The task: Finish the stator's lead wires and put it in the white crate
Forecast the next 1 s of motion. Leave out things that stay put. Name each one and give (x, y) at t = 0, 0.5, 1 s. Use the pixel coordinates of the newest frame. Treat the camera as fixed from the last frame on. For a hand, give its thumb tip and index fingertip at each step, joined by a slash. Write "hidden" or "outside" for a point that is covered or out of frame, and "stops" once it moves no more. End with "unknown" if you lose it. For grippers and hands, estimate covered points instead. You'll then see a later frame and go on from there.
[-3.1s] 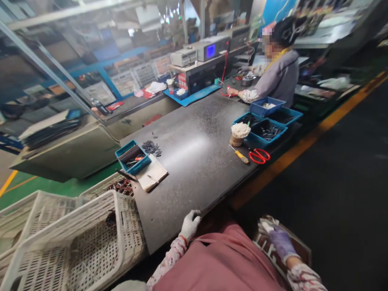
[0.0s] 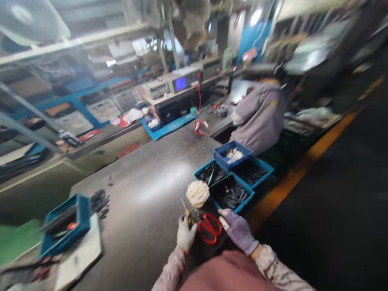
right hand: (223, 217)/(216, 211) (242, 188)/(239, 184) (248, 188)/(246, 186)

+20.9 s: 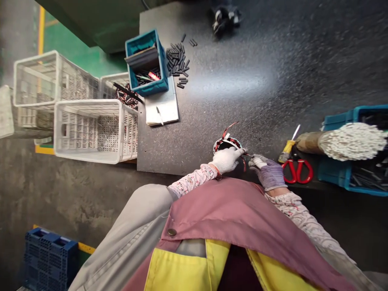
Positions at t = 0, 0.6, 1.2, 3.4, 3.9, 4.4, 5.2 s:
round stator with lead wires: (227, 151) (228, 153) (228, 150) (224, 150) (222, 150) (226, 151) (220, 153)
left hand: (238, 161)/(244, 151) (237, 161)/(245, 151) (226, 139)/(232, 134) (220, 156)/(223, 151) (230, 155)/(229, 153) (221, 146)/(220, 145) (227, 147)/(229, 145)

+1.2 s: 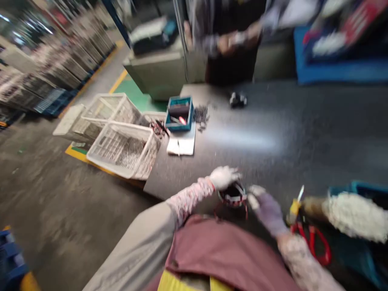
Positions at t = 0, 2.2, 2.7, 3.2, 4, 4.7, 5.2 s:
round stator with lead wires: (233, 194) (230, 193) (228, 192) (232, 194) (225, 194) (231, 193) (229, 194)
left hand: (233, 183)/(239, 180) (225, 198)/(228, 194) (235, 200)/(235, 198) (227, 188)/(226, 187) (233, 191)/(235, 190) (224, 189)/(226, 188) (265, 241)/(264, 237)
right hand: (253, 200)/(248, 194) (227, 203)/(232, 191) (224, 202)/(230, 194) (259, 197)/(255, 194) (244, 171)/(239, 176) (262, 215)/(256, 213) (242, 231)/(248, 208)

